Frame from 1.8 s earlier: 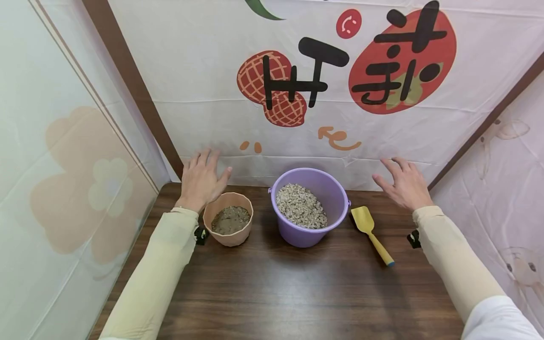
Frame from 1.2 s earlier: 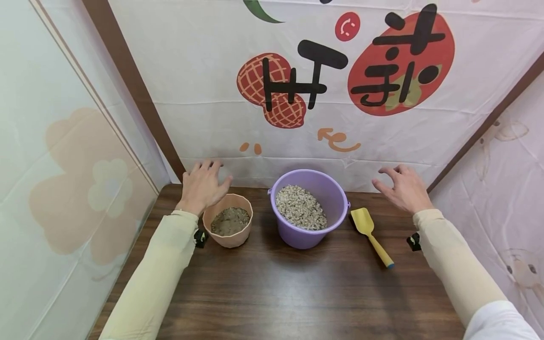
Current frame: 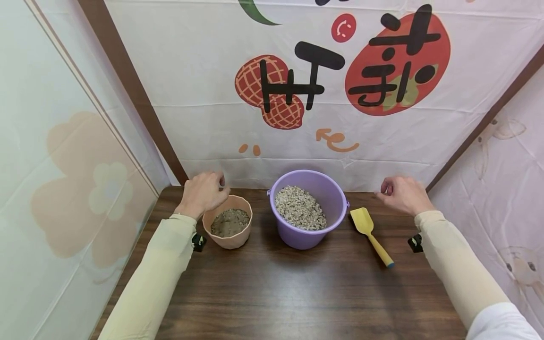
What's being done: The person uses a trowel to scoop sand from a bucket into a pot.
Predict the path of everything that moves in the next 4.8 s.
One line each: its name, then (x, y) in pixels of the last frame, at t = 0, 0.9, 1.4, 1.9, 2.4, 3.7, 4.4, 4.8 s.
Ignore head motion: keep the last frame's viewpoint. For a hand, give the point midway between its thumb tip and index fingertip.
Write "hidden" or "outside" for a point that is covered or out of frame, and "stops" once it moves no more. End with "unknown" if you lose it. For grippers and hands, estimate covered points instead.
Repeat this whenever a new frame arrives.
left hand: (214, 187) (235, 192) (249, 193) (259, 195) (266, 202) unknown
right hand: (369, 195) (364, 202) (362, 205) (360, 210) (363, 214) (368, 232) (369, 252) (368, 253)

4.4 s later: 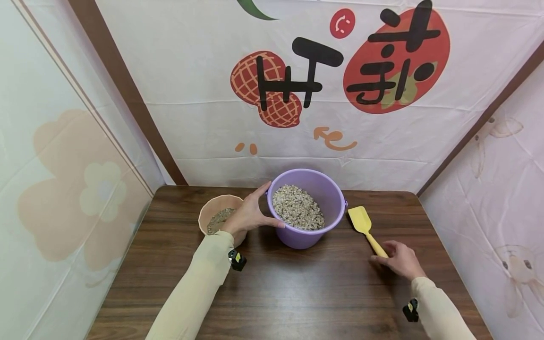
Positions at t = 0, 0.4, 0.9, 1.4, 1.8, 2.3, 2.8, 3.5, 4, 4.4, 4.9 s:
yellow plastic trowel: (369, 235) (369, 235) (369, 235) (369, 235) (371, 234) (372, 233) (373, 231) (375, 227) (383, 218) (389, 209) (385, 198)
right hand: (367, 251) (366, 253) (364, 254) (367, 254) (371, 249) (374, 243) (373, 238) (376, 231) (385, 223) (392, 216) (391, 208)

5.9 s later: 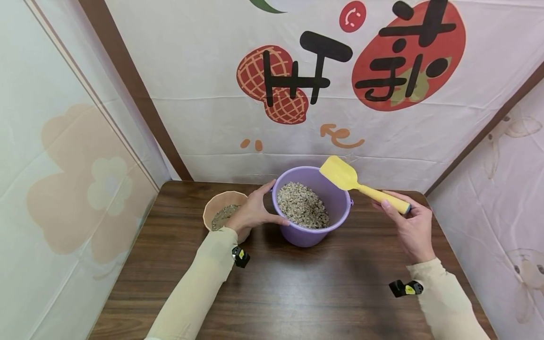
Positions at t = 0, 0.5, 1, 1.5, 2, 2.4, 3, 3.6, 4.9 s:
yellow plastic trowel: (363, 189) (348, 194) (343, 195) (338, 192) (334, 193) (333, 195) (326, 197) (325, 195) (320, 194)
right hand: (372, 197) (355, 200) (349, 197) (345, 192) (339, 192) (336, 192) (327, 192) (327, 192) (322, 189)

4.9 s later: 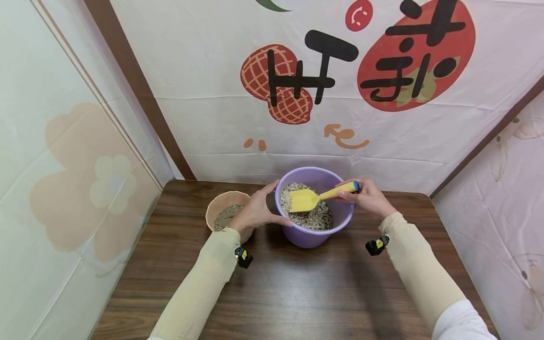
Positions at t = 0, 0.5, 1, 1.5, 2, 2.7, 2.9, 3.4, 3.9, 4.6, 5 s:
yellow plastic trowel: (324, 195) (323, 195) (323, 196) (323, 196) (326, 194) (335, 190) (337, 189) (342, 185) stops
right hand: (326, 190) (326, 190) (324, 191) (325, 191) (330, 190) (343, 188) (346, 186) (352, 184) stops

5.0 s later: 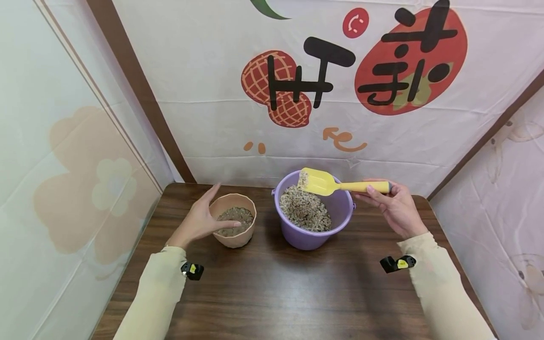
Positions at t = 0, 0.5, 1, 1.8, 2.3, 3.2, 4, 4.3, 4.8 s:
yellow plastic trowel: (343, 186) (343, 187) (343, 187) (317, 189) (289, 193) (263, 198) (248, 206) stops
left hand: (219, 202) (209, 212) (209, 218) stops
right hand: (354, 186) (354, 186) (354, 186) (326, 187) (297, 189) (266, 191) (246, 202) stops

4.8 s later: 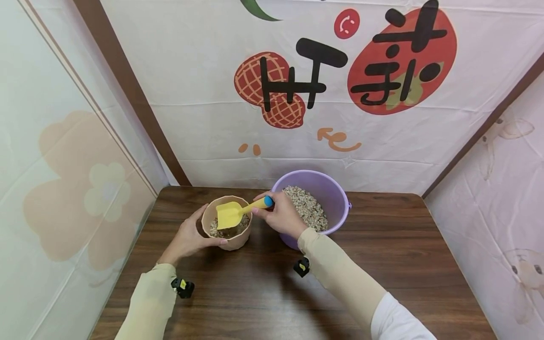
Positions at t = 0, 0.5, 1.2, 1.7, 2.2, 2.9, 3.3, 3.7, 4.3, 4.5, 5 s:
yellow plastic trowel: (246, 210) (259, 203) (289, 198) (315, 194) (337, 199) (342, 201) stops
right hand: (242, 206) (259, 200) (296, 194) (323, 193) (343, 199) stops

